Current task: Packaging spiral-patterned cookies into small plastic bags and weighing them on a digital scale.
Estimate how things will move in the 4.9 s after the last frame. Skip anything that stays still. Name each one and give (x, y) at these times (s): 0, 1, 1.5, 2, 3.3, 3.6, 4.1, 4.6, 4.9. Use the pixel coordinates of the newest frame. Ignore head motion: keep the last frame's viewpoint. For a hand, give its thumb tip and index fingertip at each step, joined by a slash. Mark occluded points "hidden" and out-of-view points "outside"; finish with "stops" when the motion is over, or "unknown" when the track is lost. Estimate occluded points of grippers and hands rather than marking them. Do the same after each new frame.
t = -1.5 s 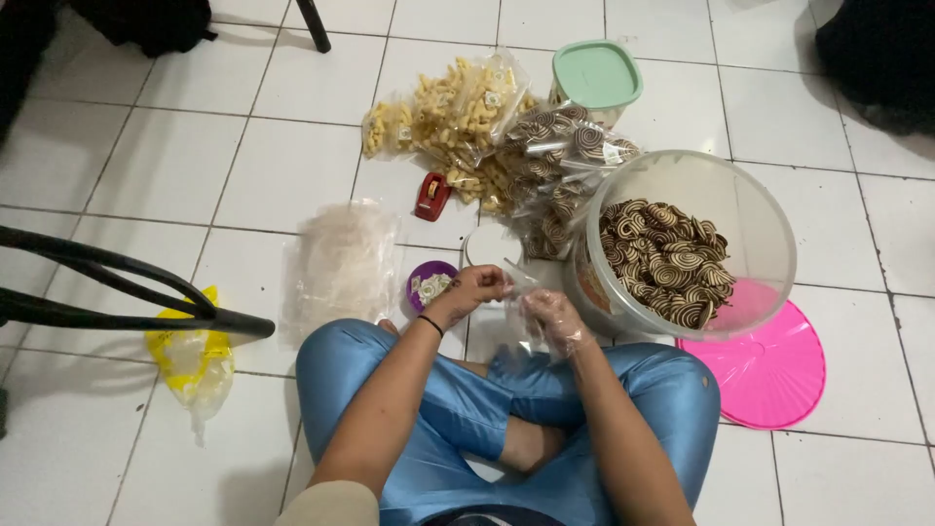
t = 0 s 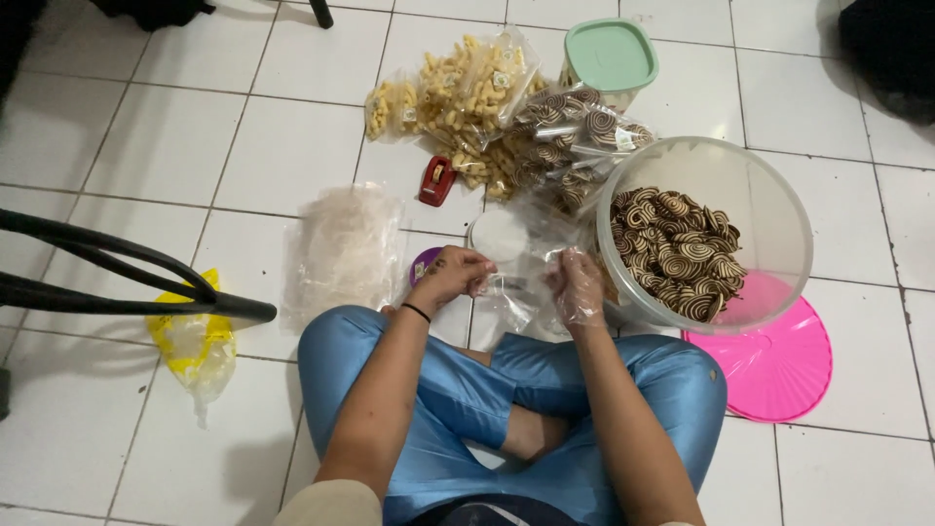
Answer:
small clear plastic bag: (523, 285) (511, 261) (511, 246) (507, 256) (503, 299) (513, 288) (523, 269) (522, 290) (515, 277)
left hand: (491, 268)/(492, 268) (479, 241)/(478, 240) (462, 229)/(466, 233) (496, 240)/(485, 249) (510, 274)/(497, 295) (490, 265)/(493, 265) (504, 269)/(509, 270) (514, 258)/(496, 286) (513, 272)/(513, 278)
right hand: (566, 249)/(570, 256) (542, 260)/(555, 263) (545, 261)/(557, 265) (531, 280)/(525, 266) (515, 290)/(514, 295) (547, 268)/(546, 270) (542, 271)/(548, 275) (525, 281)/(526, 280) (515, 278)/(519, 267)

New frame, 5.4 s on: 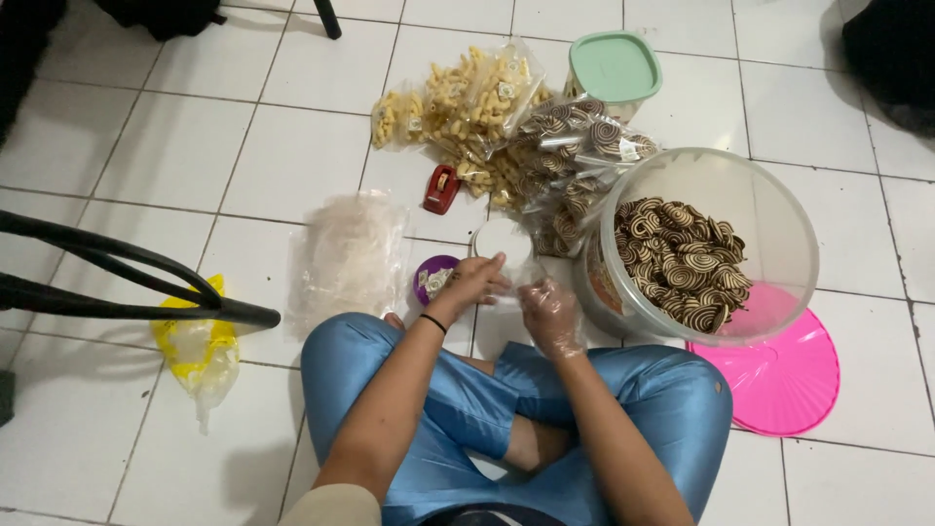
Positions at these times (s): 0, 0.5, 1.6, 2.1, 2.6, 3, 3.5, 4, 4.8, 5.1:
small clear plastic bag: (519, 278) (511, 276) (502, 266) (499, 257) (498, 263) (499, 264) (527, 250) (506, 299) (502, 283) (493, 289)
left hand: (503, 253)/(498, 267) (497, 277)/(500, 274) (496, 253)/(502, 258) (497, 252)/(500, 262) (489, 251)/(495, 262) (496, 245)/(494, 271) (492, 278)/(500, 251) (478, 240)/(488, 244) (487, 253)/(491, 255) (479, 235)/(475, 267)
right hand: (525, 294)/(524, 297) (527, 291)/(502, 283) (510, 292)/(517, 277) (509, 291)/(519, 272) (510, 295)/(504, 285) (492, 299)/(505, 277) (544, 277)/(557, 246) (532, 298)/(535, 266) (521, 300)/(523, 292) (511, 303)/(512, 302)

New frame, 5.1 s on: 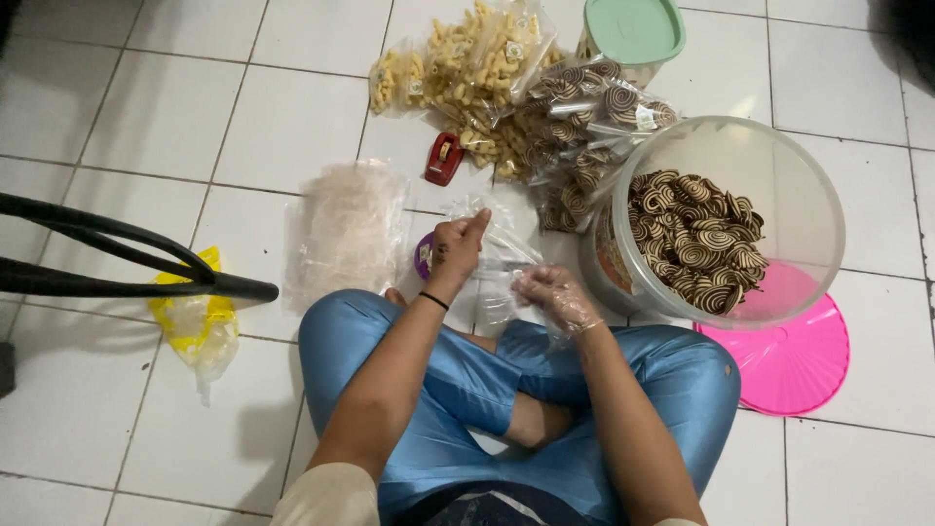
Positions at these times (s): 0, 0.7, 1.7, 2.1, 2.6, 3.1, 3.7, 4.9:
small clear plastic bag: (500, 266) (524, 234) (524, 268) (512, 262) (528, 255) (515, 240) (510, 239) (508, 245)
left hand: (485, 210)/(481, 244) (507, 238)/(495, 264) (515, 250)/(523, 250) (518, 243)/(507, 269) (521, 251)/(524, 252) (512, 238)/(509, 270) (523, 246)/(507, 276) (511, 250)/(516, 254)
right hand: (518, 281)/(520, 280) (537, 249)/(569, 240) (512, 272)/(520, 250) (500, 278)/(508, 271) (532, 253)/(535, 260) (499, 275)/(510, 259) (503, 280)/(513, 263) (516, 278)/(522, 249)

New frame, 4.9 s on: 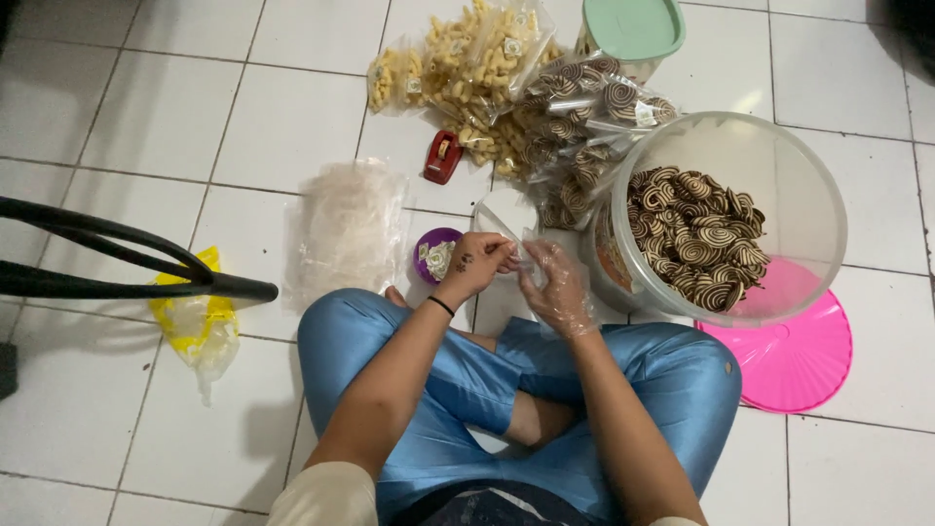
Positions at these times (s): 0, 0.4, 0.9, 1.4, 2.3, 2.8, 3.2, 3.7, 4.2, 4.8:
small clear plastic bag: (508, 241) (510, 247) (510, 247) (520, 263) (510, 258) (511, 252) (508, 241) stops
left hand: (511, 246)/(516, 250) (515, 241)/(519, 256) (514, 242)/(516, 246) (519, 255)/(524, 262) (509, 255)/(513, 268) (520, 237)/(508, 266) (516, 239)/(514, 260) (519, 241)/(502, 268) (517, 233)/(489, 272) (496, 251)/(486, 264)
right hand: (516, 274)/(522, 245) (523, 260)/(521, 256) (509, 269)/(520, 260) (524, 262)/(523, 257) (515, 279)/(514, 272) (511, 268)/(509, 268) (514, 275)/(526, 254) (513, 275)/(517, 275) (503, 280)/(511, 261) (526, 268)/(529, 262)

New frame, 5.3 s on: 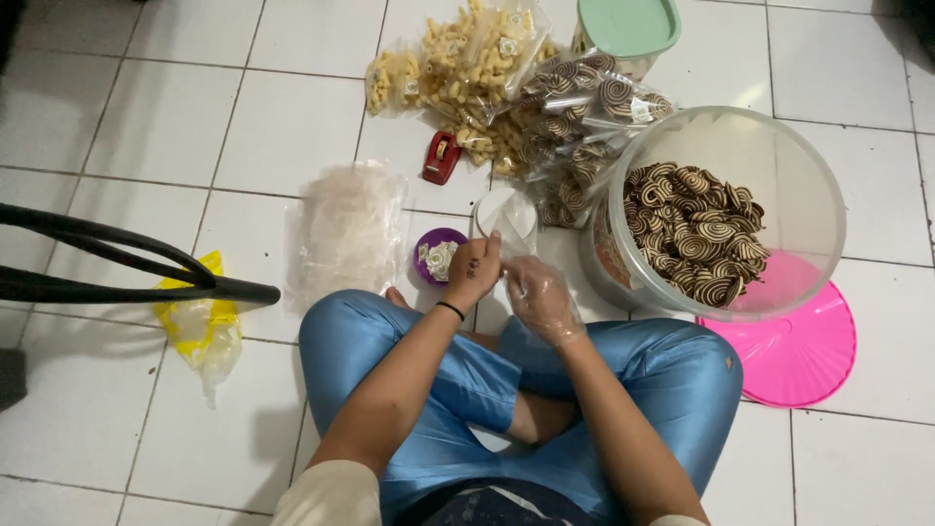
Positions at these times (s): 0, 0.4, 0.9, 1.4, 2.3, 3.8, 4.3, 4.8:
small clear plastic bag: (510, 234) (516, 246) (520, 242) (529, 246) (556, 263) (564, 268) (574, 270) (576, 268)
left hand: (491, 232)/(494, 268) (509, 251)/(502, 283) (520, 261)/(504, 293) (536, 277)/(512, 306) (565, 330)/(531, 345) (519, 226)/(540, 242) (531, 240)/(544, 250) (532, 244)/(536, 246)
right hand: (507, 277)/(499, 266) (520, 267)/(527, 276) (526, 286)/(530, 236) (539, 242)/(533, 231) (546, 249)/(563, 224) (619, 254)/(592, 250) (584, 275)/(585, 257) (587, 301)/(567, 229)

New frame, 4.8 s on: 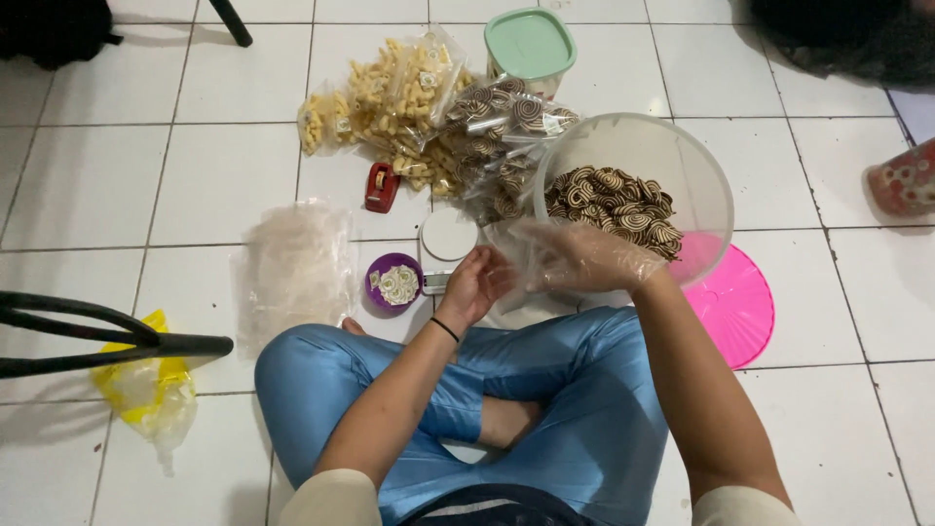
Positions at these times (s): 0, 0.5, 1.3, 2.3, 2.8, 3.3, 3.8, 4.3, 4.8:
small clear plastic bag: (526, 263) (527, 262) (519, 262) (521, 267) (517, 266) (518, 257) (515, 258) (516, 259) (507, 254)
spiral-patterned cookie: hidden hidden hidden hidden (602, 187) (493, 269) (490, 268) stops
right hand: (536, 286)/(510, 225) (541, 253)/(544, 254) (606, 168)/(605, 169) (589, 209)/(579, 208) (589, 204)/(584, 195) (552, 252)/(523, 216) (590, 170)/(596, 164) (561, 252)/(554, 228) (564, 261)/(569, 254)

